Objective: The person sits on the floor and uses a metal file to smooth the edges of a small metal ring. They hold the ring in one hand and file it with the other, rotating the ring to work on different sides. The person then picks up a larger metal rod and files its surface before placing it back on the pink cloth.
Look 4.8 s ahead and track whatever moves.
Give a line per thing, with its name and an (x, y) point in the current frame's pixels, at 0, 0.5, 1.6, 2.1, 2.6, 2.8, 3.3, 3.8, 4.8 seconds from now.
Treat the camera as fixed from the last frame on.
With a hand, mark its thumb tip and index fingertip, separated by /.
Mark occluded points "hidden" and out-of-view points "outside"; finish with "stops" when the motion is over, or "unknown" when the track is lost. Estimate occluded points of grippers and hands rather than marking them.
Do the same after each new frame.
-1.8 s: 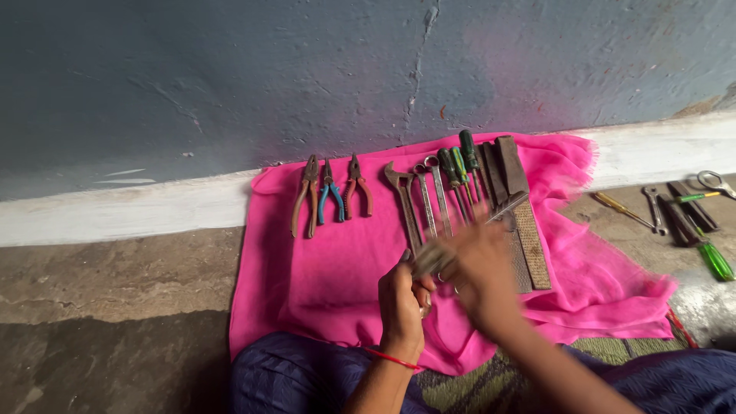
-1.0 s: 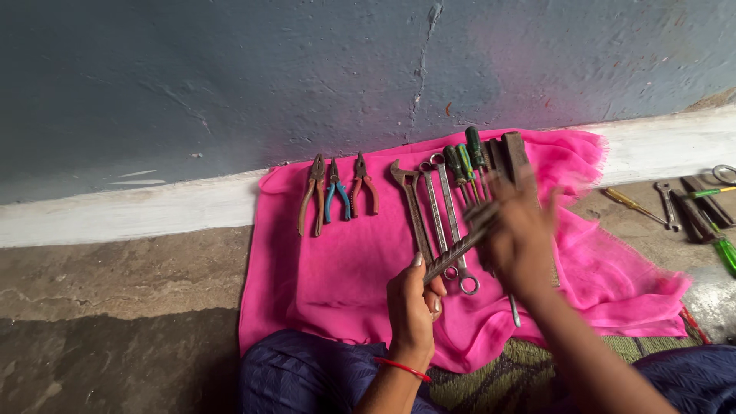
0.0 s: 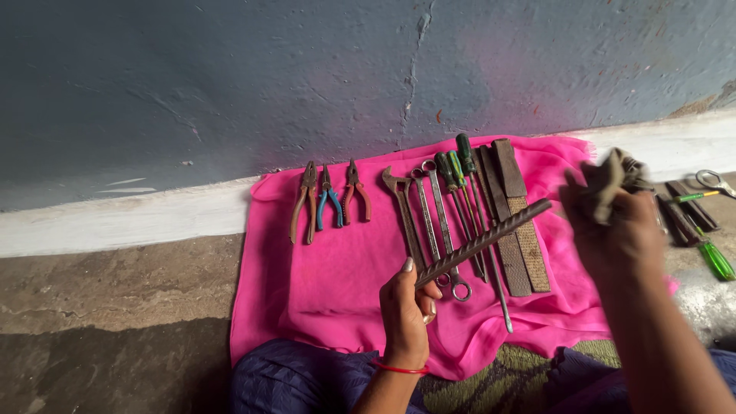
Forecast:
ribbed metal rod: (481, 243) (499, 229) (460, 266) (470, 260) (459, 255) (446, 234) (465, 239) (461, 268) (476, 239)
small grey-brown rag: (612, 184) (495, 237) (503, 222) (538, 224) (470, 230) (439, 245) (442, 281) (453, 247) (454, 240)
left hand: (406, 263)/(431, 294) (489, 289)/(484, 294) (445, 283)/(422, 281) (455, 277)/(432, 275) (453, 266)/(453, 295) (399, 257)/(446, 283) (407, 259)/(453, 307) (436, 264)/(460, 306) (442, 274)/(462, 298)
right hand: (608, 188)/(604, 162) (508, 223)/(489, 241) (501, 246)/(497, 224) (562, 192)/(543, 199) (468, 227)/(467, 200) (429, 318)/(411, 271) (450, 288)/(433, 261) (466, 233)/(451, 210) (462, 242)/(456, 220)

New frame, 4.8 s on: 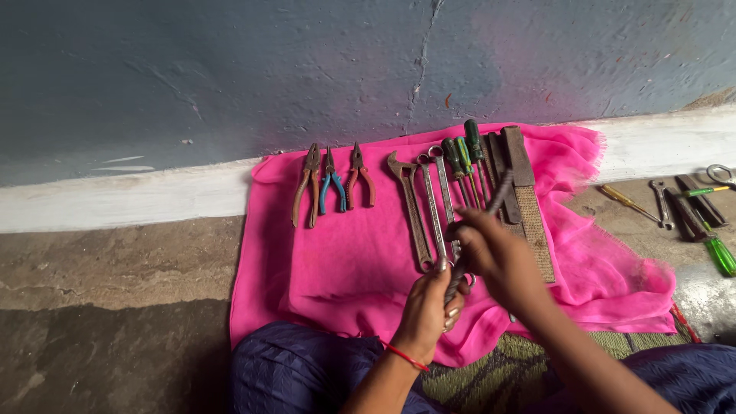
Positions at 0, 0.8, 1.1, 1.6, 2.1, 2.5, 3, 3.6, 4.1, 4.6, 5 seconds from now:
ribbed metal rod: (478, 232) (468, 233) (467, 238) (469, 242) (471, 240) (469, 241) (466, 246) (461, 243) (485, 258) (462, 234) (450, 241)
small grey-brown rag: (457, 232) (434, 251) (476, 216) (489, 207) (475, 228) (493, 190) (488, 202) (446, 267) (527, 191) (460, 240) (458, 232)
left hand: (443, 267)/(462, 292) (434, 268)/(440, 291) (437, 266)/(443, 290) (442, 270)/(450, 293) (442, 270)/(448, 293) (444, 272)/(453, 294) (440, 269)/(455, 295) (438, 268)/(439, 301) (454, 281)/(471, 308) (427, 247)/(461, 253) (402, 247)/(456, 256)
right hand: (465, 235)/(459, 212) (452, 261)/(443, 233) (489, 215)/(472, 210) (495, 221)/(486, 196) (483, 241)/(465, 225) (504, 209)/(491, 185) (495, 217)/(486, 198) (466, 271)/(448, 255) (537, 186)/(529, 181) (461, 243)/(467, 215) (472, 238)/(462, 211)

